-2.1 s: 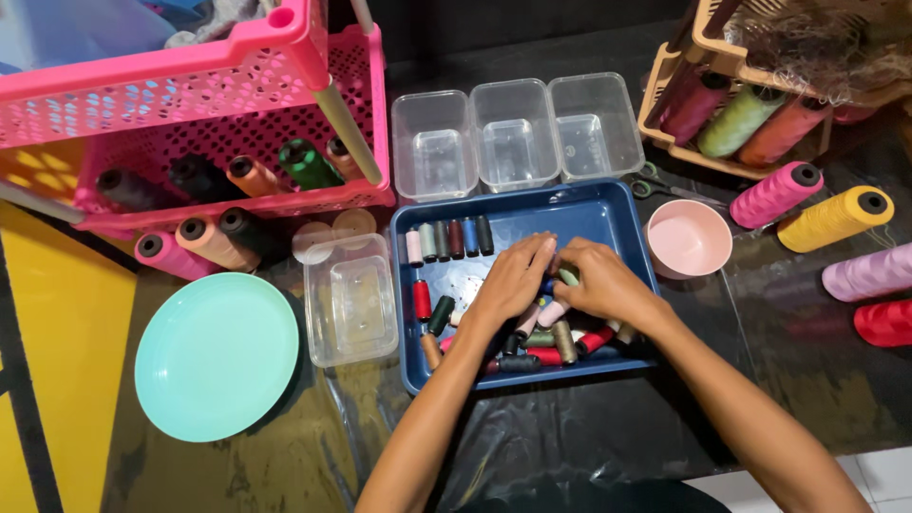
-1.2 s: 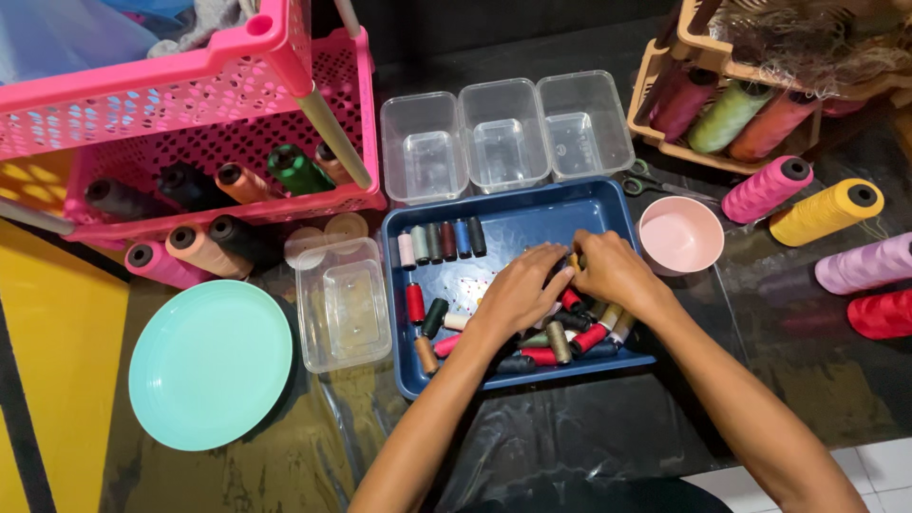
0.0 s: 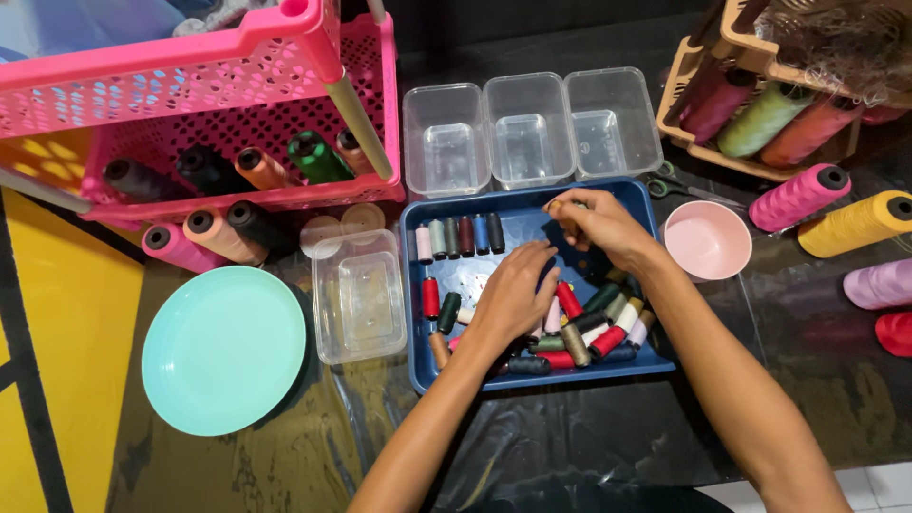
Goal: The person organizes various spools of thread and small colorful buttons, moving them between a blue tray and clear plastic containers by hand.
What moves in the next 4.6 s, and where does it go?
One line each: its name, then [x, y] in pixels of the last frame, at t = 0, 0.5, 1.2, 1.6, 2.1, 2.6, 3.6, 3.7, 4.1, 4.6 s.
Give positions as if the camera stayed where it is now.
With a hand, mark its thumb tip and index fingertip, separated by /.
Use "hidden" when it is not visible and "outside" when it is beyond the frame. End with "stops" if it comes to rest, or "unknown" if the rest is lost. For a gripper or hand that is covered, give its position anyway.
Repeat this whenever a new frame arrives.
golden brown thread spool: [560, 212] [554, 222] [526, 226] [508, 227] stops
pale green thread spool: [577, 208] [577, 221] [543, 220] [526, 230] stops
royal blue thread spool: hidden hidden [528, 297] [528, 297] [523, 289] [529, 292] [532, 247] [534, 249] [530, 253] [505, 252]
left hand: [555, 270]/[551, 250] [563, 283]/[555, 284] [511, 259]/[508, 258] [517, 270]/[512, 263] [527, 290]/[525, 275] [527, 303]/[527, 284] [528, 259]/[520, 226] [530, 261]/[525, 228] [525, 263]/[526, 232] [499, 255]/[503, 229]
right hand: [555, 210]/[548, 215] [545, 225]/[545, 222] [523, 222]/[520, 213] [502, 231]/[522, 217] [535, 244]/[528, 206] [539, 241]/[535, 208] [546, 258]/[532, 229] [548, 258]/[533, 231] [555, 247]/[547, 243] [560, 261]/[553, 254]

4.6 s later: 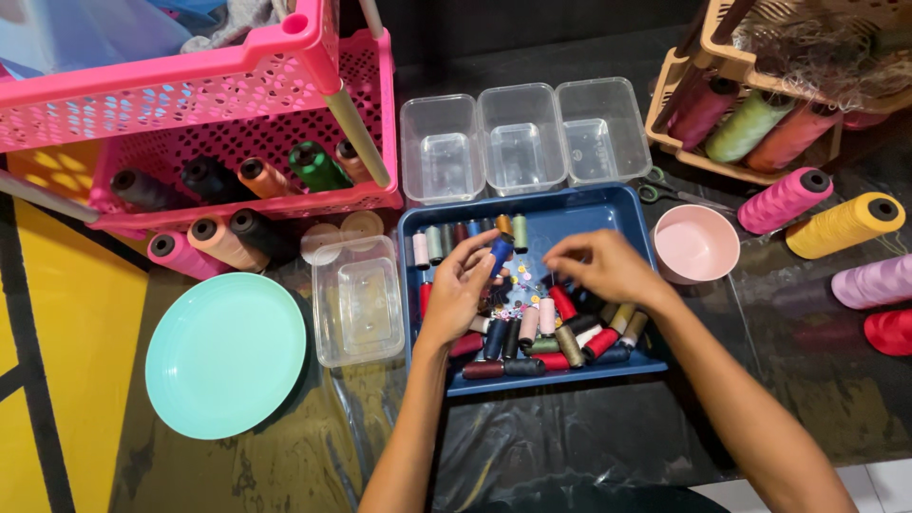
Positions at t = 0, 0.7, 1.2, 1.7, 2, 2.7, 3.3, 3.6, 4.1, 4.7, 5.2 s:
royal blue thread spool: [499, 256] [557, 220] [562, 233] [549, 225] [533, 231] [532, 222] stops
sage green thread spool: hidden hidden hidden hidden hidden [608, 274] [600, 258] [570, 236] [547, 226] stops
left hand: [494, 259]/[497, 234] [529, 258]/[512, 230] [524, 274]/[522, 259] [545, 298]/[529, 284] [539, 295]/[530, 293] [544, 275]/[556, 252] [559, 272]/[550, 245] [552, 267]/[551, 242] [537, 254]/[543, 238] [537, 272]/[554, 239] [526, 264]/[542, 232]
right hand: [553, 265]/[547, 258] [559, 232]/[563, 216] [556, 250]/[565, 229] [555, 236]/[568, 228] [535, 237]/[547, 226] [614, 285]/[589, 267] [602, 270]/[596, 241] [567, 241]/[572, 220] [547, 228]/[556, 214] [582, 279]/[575, 264] [562, 263]/[546, 229]

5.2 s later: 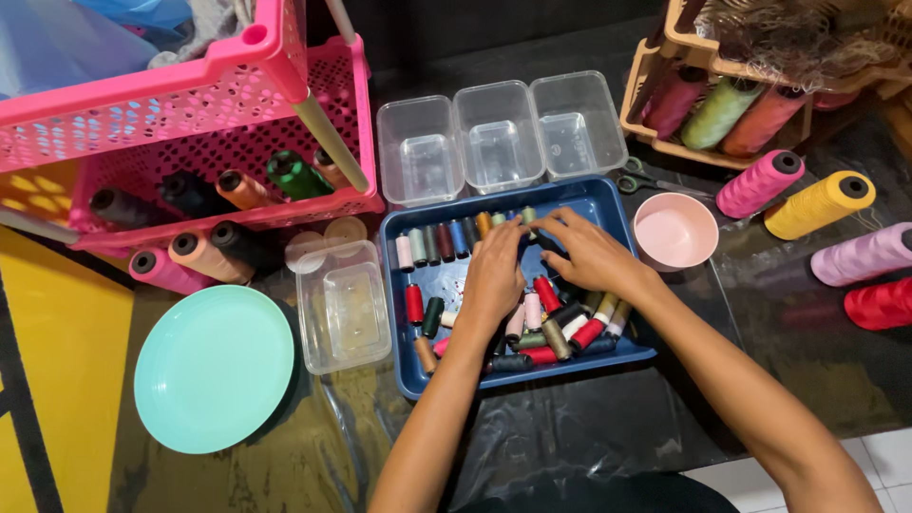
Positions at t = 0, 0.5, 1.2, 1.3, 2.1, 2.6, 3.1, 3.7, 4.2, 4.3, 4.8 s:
dark green thread spool: [569, 289] [569, 289] [569, 289] [569, 289] [575, 290] [550, 225] stops
gray-olive thread spool: [591, 301] [591, 301] [591, 301] [591, 301] [591, 301] [591, 301] [591, 301] [585, 296] [588, 290] [588, 267] [586, 236]
left hand: [511, 260]/[524, 228] [507, 260]/[524, 229] [509, 259]/[524, 225] [513, 261]/[529, 224] [523, 271]/[538, 230] [526, 270]/[539, 230] [526, 269]/[537, 227] [524, 263]/[534, 233] [554, 281]/[539, 261] [554, 287]/[535, 267] [555, 286]/[544, 260]
right hand: [545, 258]/[528, 225] [553, 242]/[548, 213] [533, 239]/[539, 223] [535, 239]/[540, 221] [591, 303]/[575, 276] [553, 236]/[565, 219] [552, 226]/[551, 212] [605, 296]/[580, 285] [603, 306]/[581, 276] [593, 284]/[577, 260] [577, 251]/[577, 233]

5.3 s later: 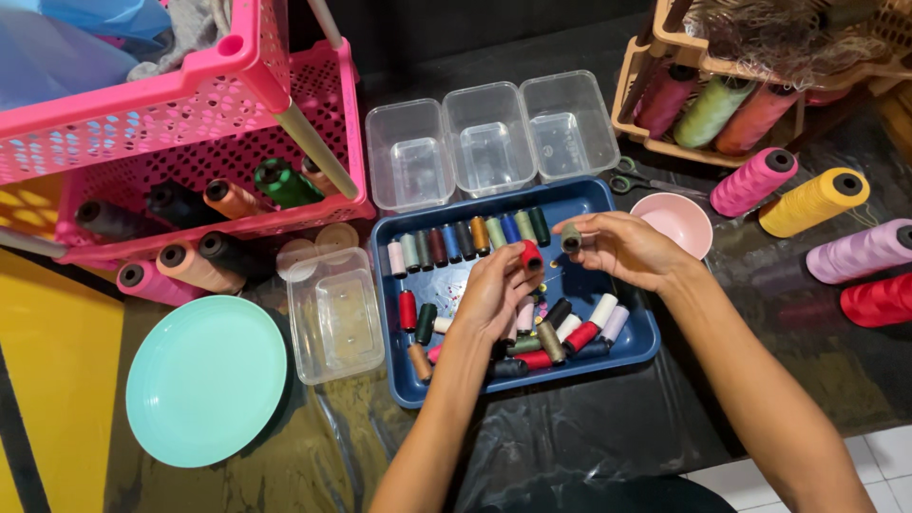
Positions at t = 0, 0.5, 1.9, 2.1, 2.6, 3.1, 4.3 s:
gray-olive thread spool: [571, 239] [561, 256] [564, 217] stops
red thread spool: [530, 256] [534, 258] [548, 220] stops
white thread spool: [443, 325] [443, 325] [443, 325] [443, 325] [438, 321] [433, 318] [490, 300]
left hand: [517, 248]/[528, 250] [527, 251]/[531, 242] [536, 251]/[540, 245] [533, 251]/[539, 245] [467, 287]/[468, 273] [422, 317]/[419, 295] [441, 312]/[435, 292]
right hand: [580, 224]/[557, 232] [561, 252]/[541, 241] [570, 233]/[566, 190] [573, 236]/[566, 206] [561, 242]/[561, 210] [436, 330]/[431, 304] [481, 310]/[463, 292]

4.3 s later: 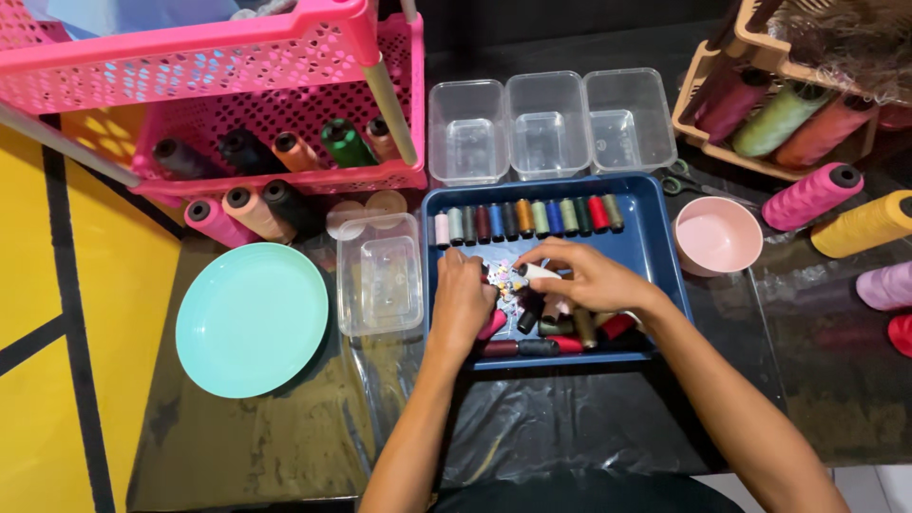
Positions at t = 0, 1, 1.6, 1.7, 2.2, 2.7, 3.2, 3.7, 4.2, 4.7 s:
white thread spool: [540, 274] [591, 236] [647, 211] [641, 201] [628, 201] stops
red thread spool: hidden [534, 241] [595, 227] [602, 227] [610, 222] [637, 219] [639, 207] stops
dark navy thread spool: hidden hidden [522, 277] [522, 277] [522, 277] [522, 277] [522, 277] [522, 277] [534, 273] [539, 268]
left hand: [483, 285]/[480, 265] [523, 228]/[535, 232] [599, 218]/[591, 213] [605, 226]/[598, 216] [617, 235]/[600, 203] [642, 238]/[617, 200] [634, 241]/[625, 206] [615, 256]/[618, 232] [528, 278]/[535, 263] [535, 280]/[534, 243]
right hand: [529, 283]/[513, 265] [605, 219]/[588, 233] [639, 215]/[660, 178] [636, 213]/[655, 194] [641, 221]/[637, 216] [633, 222]/[642, 199] [641, 201]/[647, 196] [641, 229]/[632, 209] [583, 290]/[581, 273] [580, 277]/[574, 263]

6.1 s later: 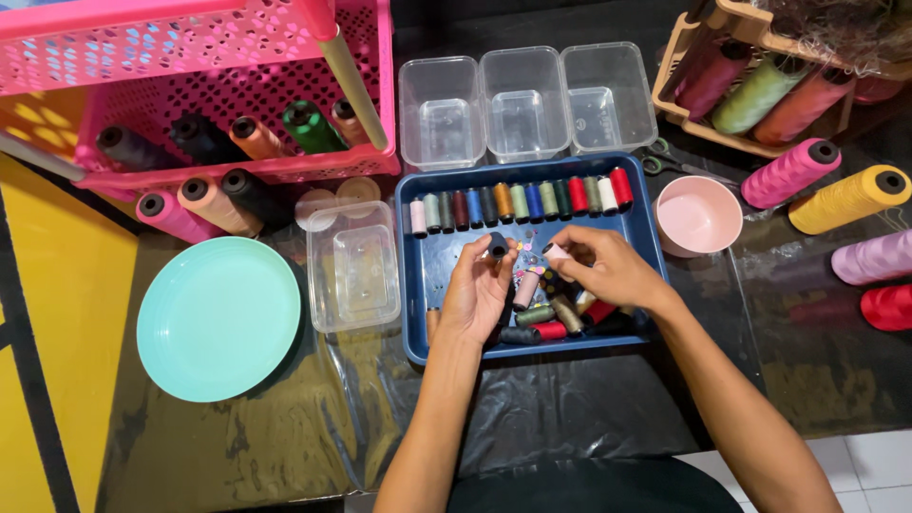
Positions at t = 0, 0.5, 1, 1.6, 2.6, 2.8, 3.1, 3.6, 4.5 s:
dark navy thread spool: [497, 247] [523, 246] [519, 242] [516, 242] [486, 227] [458, 226] [437, 225] [420, 214] [415, 214]
pale pink thread spool: [557, 258] [579, 234] [586, 246] [558, 242] [526, 230] [488, 228] [454, 228] [449, 210] [430, 211]
left hand: [484, 237]/[499, 243] [511, 243]/[520, 241] [532, 250]/[518, 222] [523, 249]/[523, 224] [500, 244]/[486, 219] [471, 239]/[446, 215] [449, 234]/[429, 218] [423, 237]/[419, 225] [455, 254]/[450, 249]
right hand: [555, 264]/[553, 254] [560, 235]/[550, 232] [547, 252]/[547, 225] [550, 243]/[537, 235] [514, 245]/[508, 211] [480, 243]/[470, 192] [452, 247]/[435, 200] [436, 235]/[446, 193] [498, 274]/[486, 246]

